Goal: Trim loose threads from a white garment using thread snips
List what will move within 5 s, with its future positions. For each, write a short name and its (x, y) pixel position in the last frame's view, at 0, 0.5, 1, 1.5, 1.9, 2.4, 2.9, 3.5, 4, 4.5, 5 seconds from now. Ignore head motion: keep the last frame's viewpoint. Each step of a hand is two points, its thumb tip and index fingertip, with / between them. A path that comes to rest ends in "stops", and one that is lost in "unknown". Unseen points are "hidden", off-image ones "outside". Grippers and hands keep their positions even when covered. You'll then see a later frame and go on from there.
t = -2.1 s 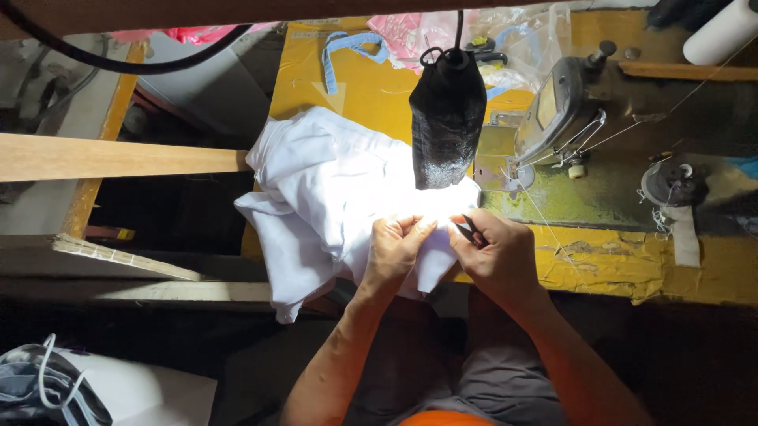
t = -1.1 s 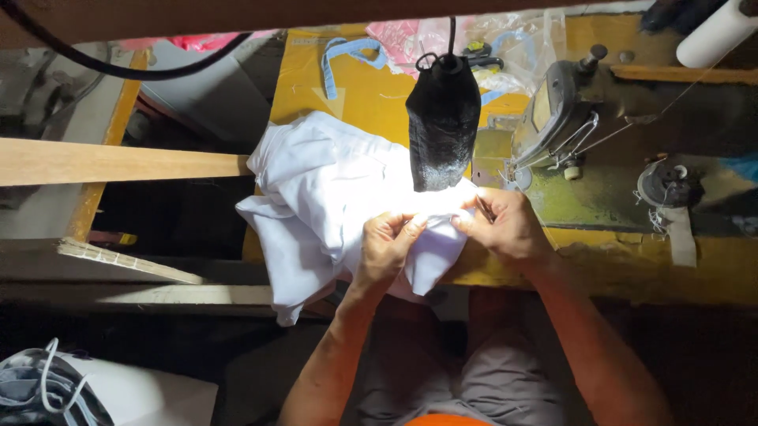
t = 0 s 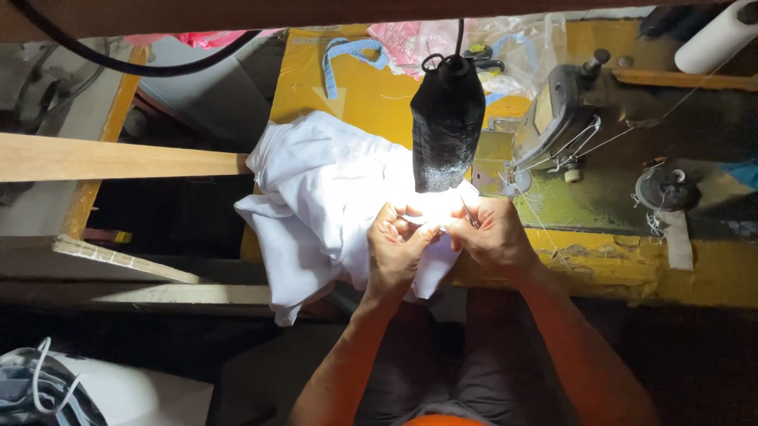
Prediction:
thread snips: (473, 219) (473, 228) (484, 215) (475, 213) (472, 227) (484, 220) (481, 223) (474, 228) (476, 226) (473, 228) (491, 215)
right hand: (446, 223)/(449, 241) (454, 223)/(464, 227) (465, 214)/(480, 218) (459, 211)/(474, 227) (464, 222)/(470, 225) (473, 215)/(474, 220) (468, 218)/(466, 221) (458, 223)/(462, 228) (463, 219)/(464, 225) (460, 223)/(463, 227) (479, 210)/(478, 220)

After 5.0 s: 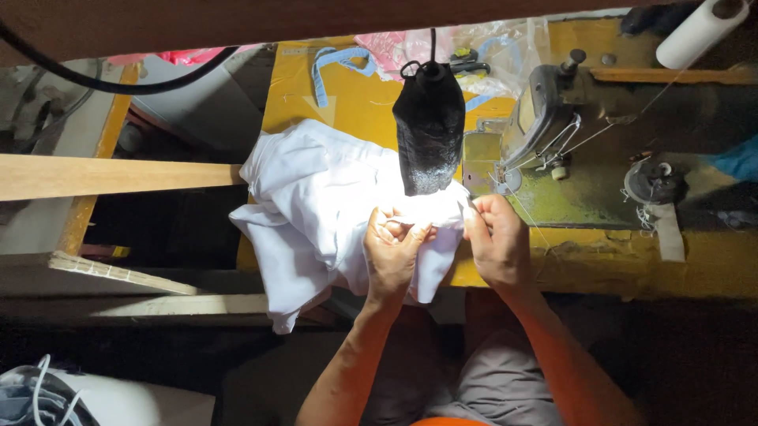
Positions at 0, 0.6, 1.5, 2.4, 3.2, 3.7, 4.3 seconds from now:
thread snips: (480, 215) (460, 222) (463, 231) (479, 206) (469, 228) stops
right hand: (468, 211)/(468, 220) (445, 219)/(458, 228) (447, 229)/(451, 233) (465, 206)/(468, 215) (449, 221)/(453, 231) (452, 229)/(466, 241) (450, 224)/(470, 237)

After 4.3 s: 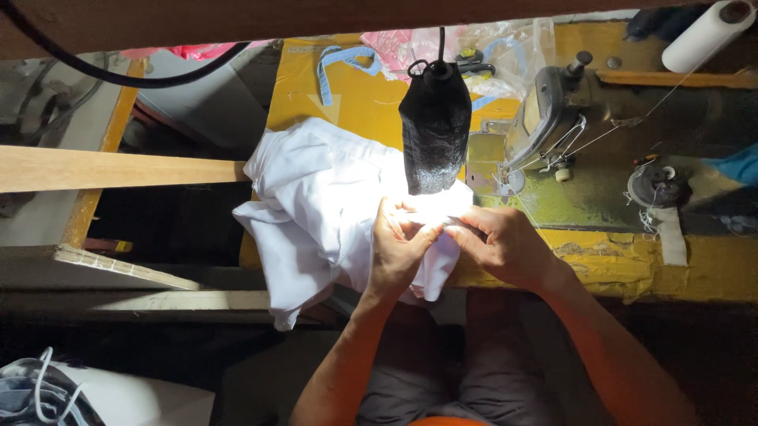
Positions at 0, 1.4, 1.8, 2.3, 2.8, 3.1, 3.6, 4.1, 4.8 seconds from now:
thread snips: (469, 228) (474, 205) (480, 211) (467, 207) (466, 221) stops
left hand: (443, 221)/(417, 209) (420, 205)/(418, 230) (429, 208)/(426, 222) (443, 211)/(446, 224) (433, 209)/(439, 220) (434, 209)/(441, 218) (438, 207)/(444, 218) (437, 214)/(445, 222) (437, 215)/(446, 222)
right hand: (453, 224)/(472, 237) (456, 204)/(463, 222) (463, 214)/(474, 235) (445, 215)/(445, 226) (453, 217)/(460, 227) (449, 218)/(459, 224) (453, 216)/(454, 227) (452, 222)/(466, 233) (454, 224)/(465, 232)

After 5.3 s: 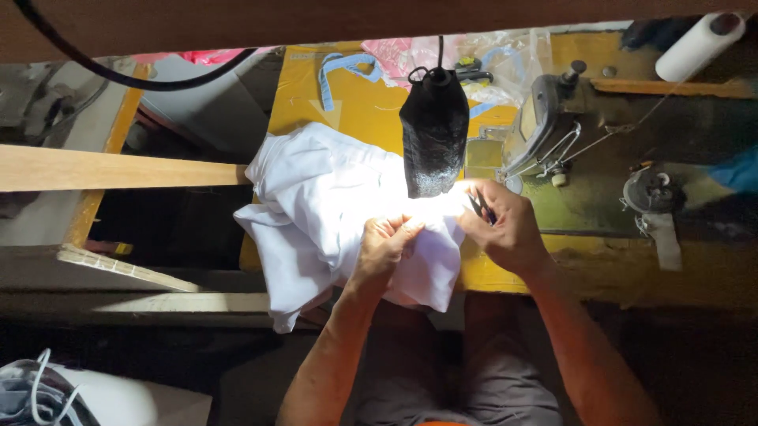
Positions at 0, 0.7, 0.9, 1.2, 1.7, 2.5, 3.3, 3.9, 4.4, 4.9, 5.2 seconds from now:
thread snips: (481, 207) (482, 210) (493, 215) (468, 228) (462, 228) (477, 207) (465, 214) (477, 217) (457, 228) stops
left hand: (421, 220)/(423, 233) (427, 222)/(416, 233) (422, 217)/(414, 228) (426, 216)/(416, 233) (427, 216)/(416, 233) (422, 220)/(414, 240) (433, 224)/(419, 212) (430, 216)/(407, 209) stops
right hand: (454, 211)/(463, 211) (459, 207)/(459, 205) (476, 211)/(481, 205) (447, 231)/(458, 219) (445, 228)/(453, 222) (455, 220)/(459, 214) (443, 217)/(450, 231) (463, 213)/(465, 223) (441, 226)/(448, 234) (442, 223)/(445, 235) (438, 223)/(436, 236)

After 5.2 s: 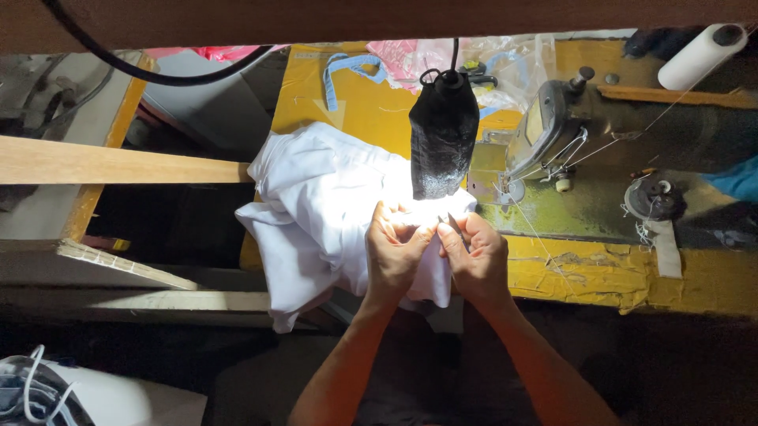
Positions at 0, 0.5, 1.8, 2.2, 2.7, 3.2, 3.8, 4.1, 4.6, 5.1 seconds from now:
thread snips: (458, 231) (462, 235) (488, 218) (468, 236) (465, 234) (463, 235) (464, 235) (462, 236) (489, 220) (477, 214)
left hand: (433, 221)/(413, 216) (437, 223)/(418, 217) (441, 226)/(419, 218) (440, 225)/(415, 216) (440, 225)/(417, 217) (439, 226)/(417, 218) (440, 225)/(416, 218) (440, 226)/(416, 219) (435, 227)/(413, 218) (443, 226)/(427, 209)
right hand: (442, 226)/(440, 240) (446, 230)/(450, 236) (471, 212)/(467, 233) (450, 234)/(455, 239) (451, 235)/(453, 240) (450, 235)/(452, 245) (449, 235)/(455, 244) (447, 234)/(451, 241) (468, 218)/(469, 224) (451, 223)/(466, 230)

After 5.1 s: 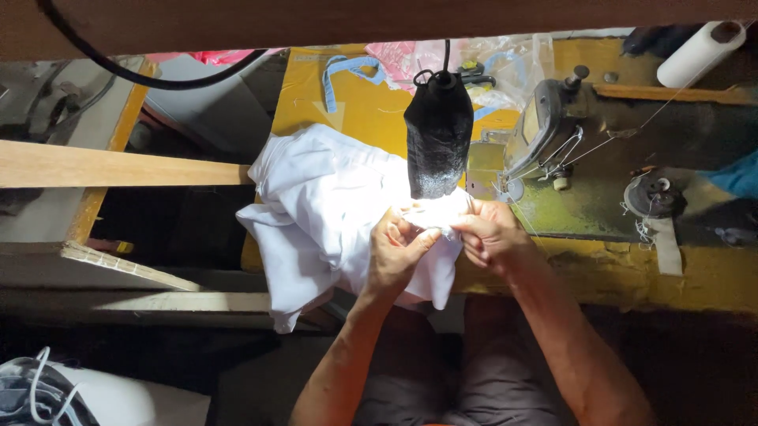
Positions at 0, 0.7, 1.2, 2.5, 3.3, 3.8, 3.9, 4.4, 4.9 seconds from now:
thread snips: (474, 213) (467, 235) (464, 234) (469, 236) (474, 231) (475, 211) (479, 211) (489, 217) (473, 229)
left hand: (441, 226)/(425, 209) (450, 227)/(434, 215) (448, 226)/(433, 216) (444, 226)/(427, 210) (443, 232)/(426, 213) (437, 233)/(424, 222) (435, 232)/(425, 220) (442, 228)/(432, 213) (446, 226)/(443, 214)
right hand: (449, 222)/(464, 229) (452, 232)/(459, 239) (450, 232)/(457, 240) (451, 234)/(453, 239) (455, 222)/(463, 239) (452, 214)/(459, 228) (460, 209)/(459, 225) (464, 215)/(468, 214) (452, 233)/(455, 229)

